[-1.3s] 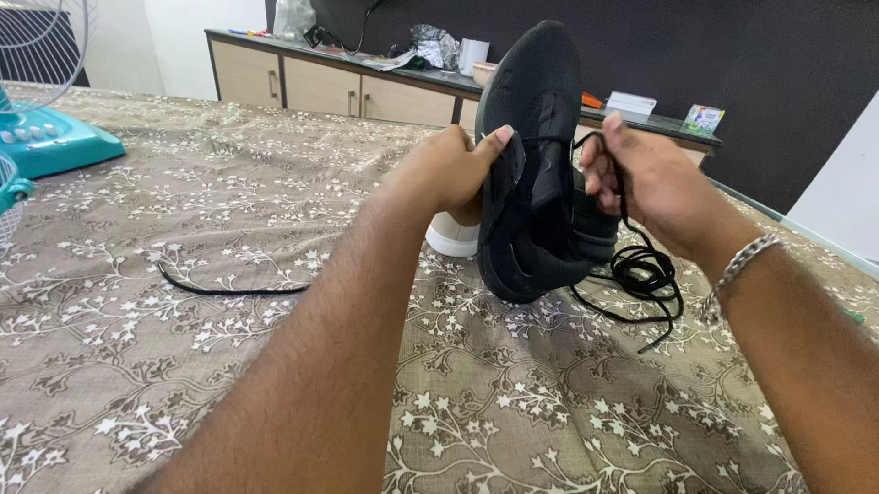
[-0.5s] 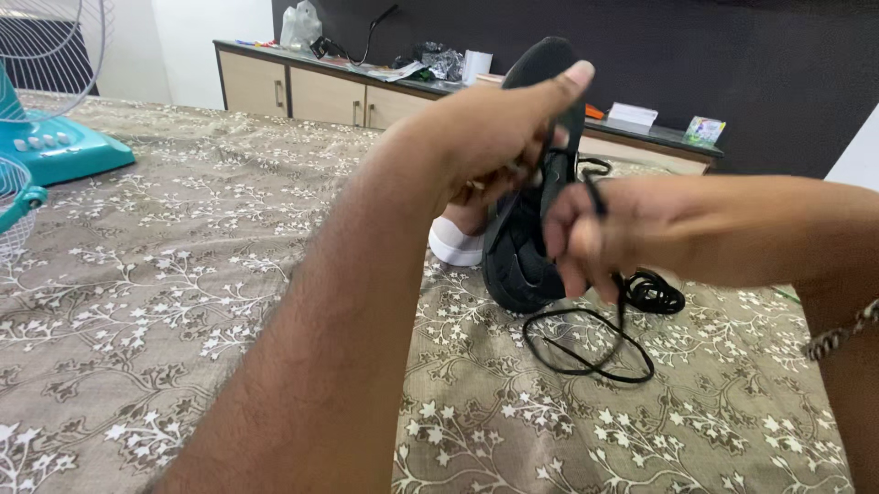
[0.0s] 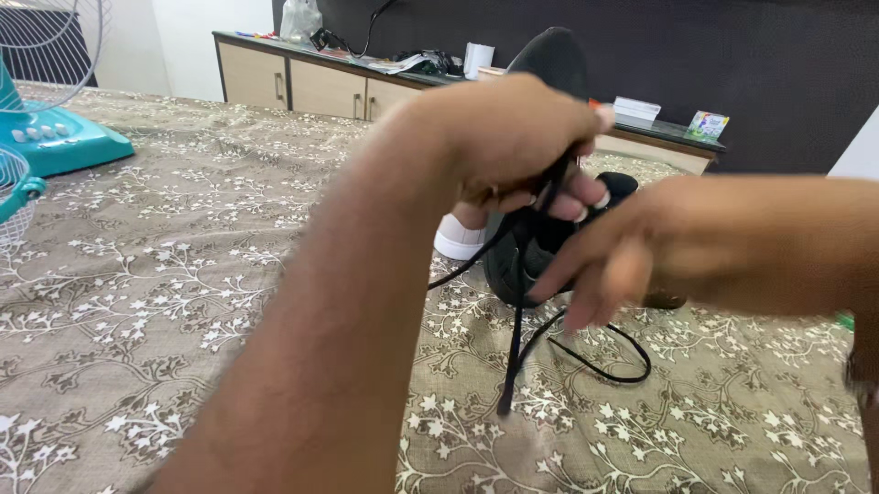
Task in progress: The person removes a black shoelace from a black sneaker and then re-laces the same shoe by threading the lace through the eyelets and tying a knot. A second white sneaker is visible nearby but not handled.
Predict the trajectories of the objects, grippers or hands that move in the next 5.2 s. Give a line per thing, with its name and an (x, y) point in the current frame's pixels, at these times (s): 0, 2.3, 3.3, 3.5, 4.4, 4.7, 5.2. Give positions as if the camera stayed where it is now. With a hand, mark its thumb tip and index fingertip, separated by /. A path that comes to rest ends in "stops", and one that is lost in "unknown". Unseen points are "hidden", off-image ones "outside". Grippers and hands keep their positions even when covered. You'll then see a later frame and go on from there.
black sneaker: (533, 226) (533, 226) (533, 226) (533, 226) (530, 186) (533, 186) (535, 180)
long black shoelace: (552, 185) (647, 66) (539, 142) (539, 142) (500, 147) (481, 144) (481, 144)
left hand: (598, 116)/(582, 177) outside/(641, 5) (407, 102)/(373, 88) (496, 128)/(463, 119) (470, 143)/(489, 160) (427, 134)/(447, 139) (423, 125)/(437, 149)
right hand: (596, 282)/(568, 296) (675, 10)/(639, 76) (642, 101)/(667, 94) (569, 126)/(585, 82) (521, 172)/(519, 147) (518, 171)/(518, 147) (549, 144)/(561, 132)

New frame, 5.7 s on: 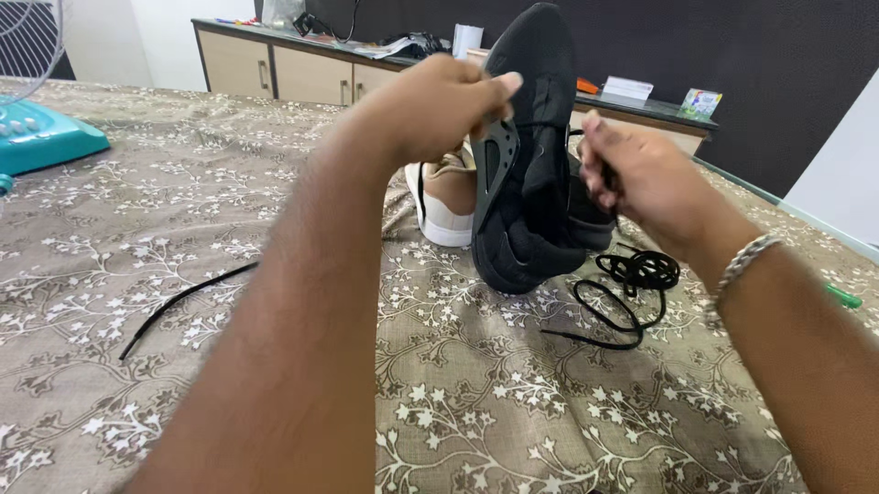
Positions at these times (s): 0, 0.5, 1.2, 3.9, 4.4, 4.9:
long black shoelace: (538, 125) (630, 122) (641, 144) (517, 127) (522, 125) (499, 137)
left hand: (516, 83)/(493, 126) (642, 64)/(596, 109) outside/(627, 59) outside/(268, 28) (437, 94)/(423, 88) (491, 141)/(484, 142)
right hand: (592, 120)/(582, 171) (634, 29)/(591, 68) (662, 5)/(636, 52) unknown

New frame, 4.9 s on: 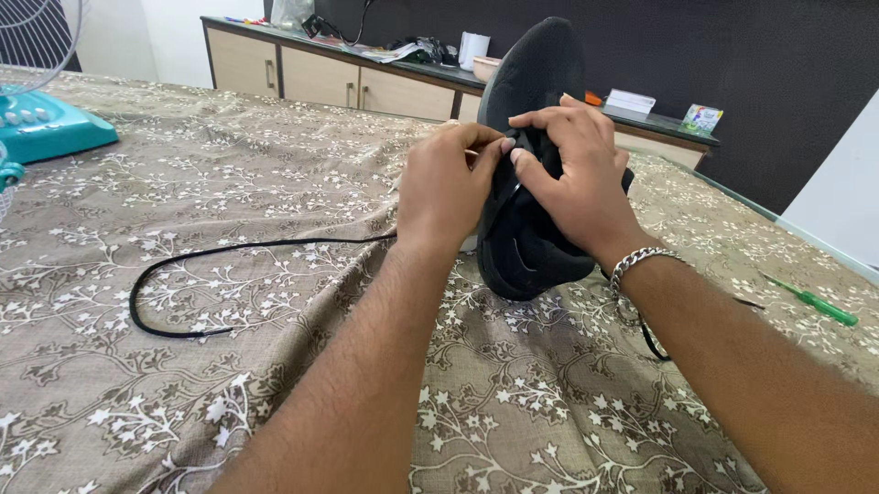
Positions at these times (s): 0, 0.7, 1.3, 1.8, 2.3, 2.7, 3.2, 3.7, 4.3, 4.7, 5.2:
long black shoelace: (510, 137) (492, 134) (550, 137) (600, 128) (614, 130) (530, 149) (584, 146) (582, 147) (518, 135) (507, 138) (509, 142)
left hand: (502, 141)/(495, 142) (457, 139)/(461, 140) (475, 124)/(468, 137) (745, 198)/(682, 129) (547, 138)/(578, 178) (430, 123)/(445, 136) (576, 136)/(593, 97) (555, 150)/(529, 107) (503, 150)/(464, 128) (487, 148)/(452, 139) (493, 151)/(457, 142)
right hand: (516, 164)/(516, 129) (518, 159)/(516, 128) (585, 190)/(589, 228) outside/(732, 16) (788, 65)/(742, 108) (754, 133)/(706, 169) (672, 98)/(620, 132) (674, 94)/(652, 100) (533, 139)/(525, 133) (521, 149)/(521, 138) (522, 156)/(520, 144)

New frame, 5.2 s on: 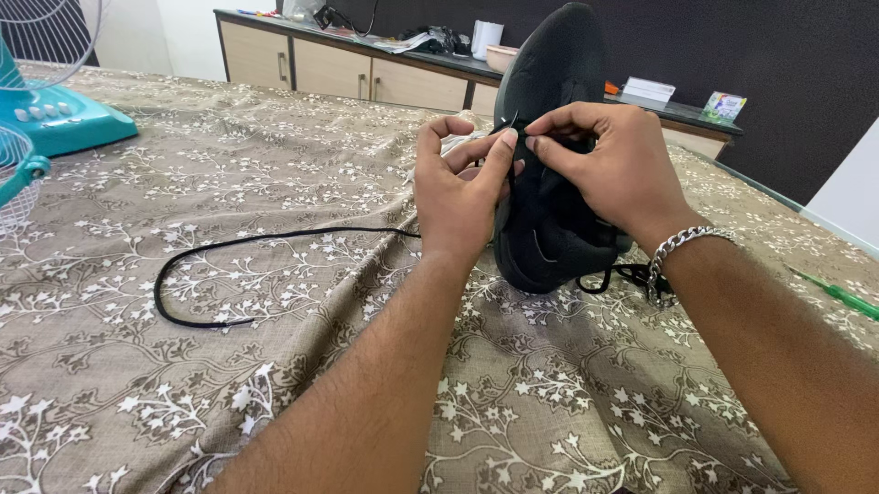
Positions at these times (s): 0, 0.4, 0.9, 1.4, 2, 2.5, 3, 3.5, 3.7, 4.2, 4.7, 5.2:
long black shoelace: (522, 130) (529, 128) (534, 123) (551, 125) (565, 125) (539, 127) (555, 123) (539, 123) (502, 125) (484, 141) (503, 139) (497, 143)
left hand: (506, 139)/(469, 130) (516, 141)/(477, 133) (491, 129)/(459, 127) (449, 132)/(434, 131) (507, 152)/(500, 158) (397, 116)/(419, 121) (502, 163)/(482, 170) (439, 98)/(455, 115) (400, 86)/(425, 95) (279, 67)/(324, 100) (503, 168)/(494, 181) (444, 119)/(455, 137)
right hand: (535, 144)/(534, 132) (534, 142)/(542, 127) (556, 138)/(570, 90) (600, 103)/(619, 82) (625, 146)/(626, 130) (620, 139)/(617, 124) (644, 123)/(638, 120) (603, 143)/(598, 135) (574, 131)/(580, 114) (514, 183)/(541, 118) (524, 173)/(567, 92) (530, 169)/(572, 93)

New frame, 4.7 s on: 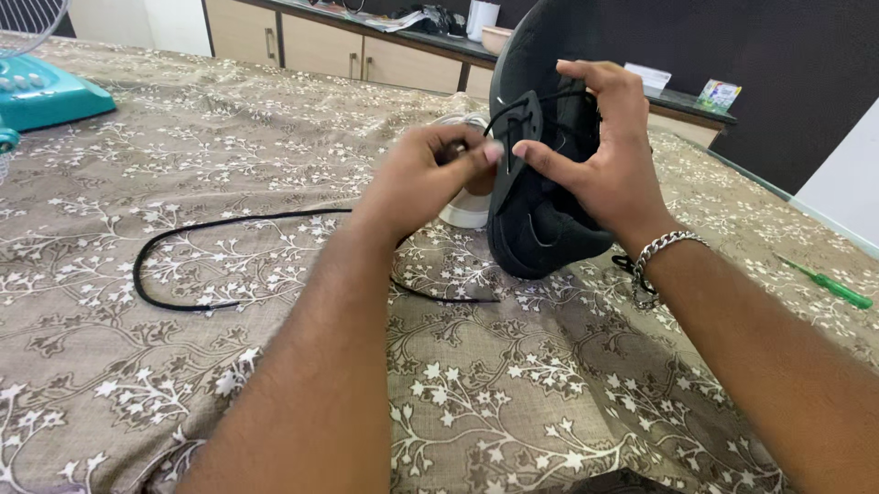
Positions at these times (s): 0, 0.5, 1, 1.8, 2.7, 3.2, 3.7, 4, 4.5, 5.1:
long black shoelace: (497, 121) (491, 123) (488, 135) (480, 129) (490, 135) (474, 122) (523, 93) (525, 120) (593, 124) (596, 87)
left hand: (496, 151)/(487, 164) (437, 96)/(448, 116) (473, 159)/(485, 175) (418, 135)/(418, 155) (418, 199)/(399, 186) (449, 49)/(458, 85) outside (383, 49)/(410, 65) (619, 70)/(602, 14) (579, 92)/(586, 69)
right hand: (517, 156)/(564, 73) (524, 152)/(569, 75) (524, 153)/(571, 80) (547, 125)/(592, 80) (522, 122)/(526, 111) (488, 169)/(470, 158) (634, 162)/(601, 193) (717, 126)/(668, 142) (652, 89)/(644, 94) (641, 87)/(624, 87)

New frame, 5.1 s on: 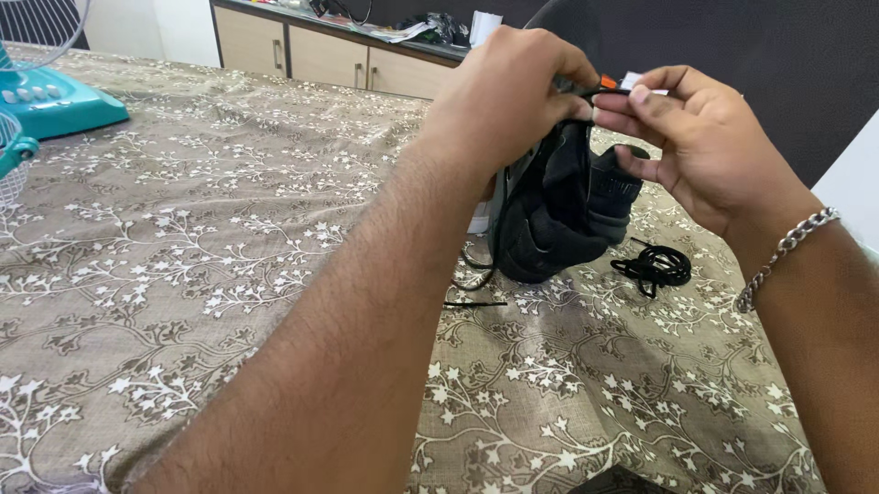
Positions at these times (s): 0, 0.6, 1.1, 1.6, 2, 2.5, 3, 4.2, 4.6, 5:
black sneaker: (549, 156) (555, 180) (564, 162) (574, 159) (580, 161) (585, 164) (585, 164) (549, 148) stops
long black shoelace: (599, 93) (602, 103) (591, 128) (595, 131) (597, 129) (424, 221) (424, 222) (595, 137) (582, 124) (582, 126)
left hand: (582, 99)/(588, 76) (598, 105)/(599, 95) (572, 148)/(580, 132) (581, 150)/(579, 145) (584, 157)/(577, 150) (587, 145)/(574, 142) (592, 146)/(579, 143) (567, 180)/(513, 101) (531, 168)/(491, 118) (541, 183)/(495, 120)
right hand: (643, 94)/(626, 94) (588, 141)/(603, 130) (601, 147)/(592, 147) (597, 162)/(596, 149) (602, 162)/(599, 147) (614, 159)/(597, 150) (607, 162)/(595, 149) (668, 153)/(645, 146) (610, 143)/(603, 145) (610, 151)/(605, 156)

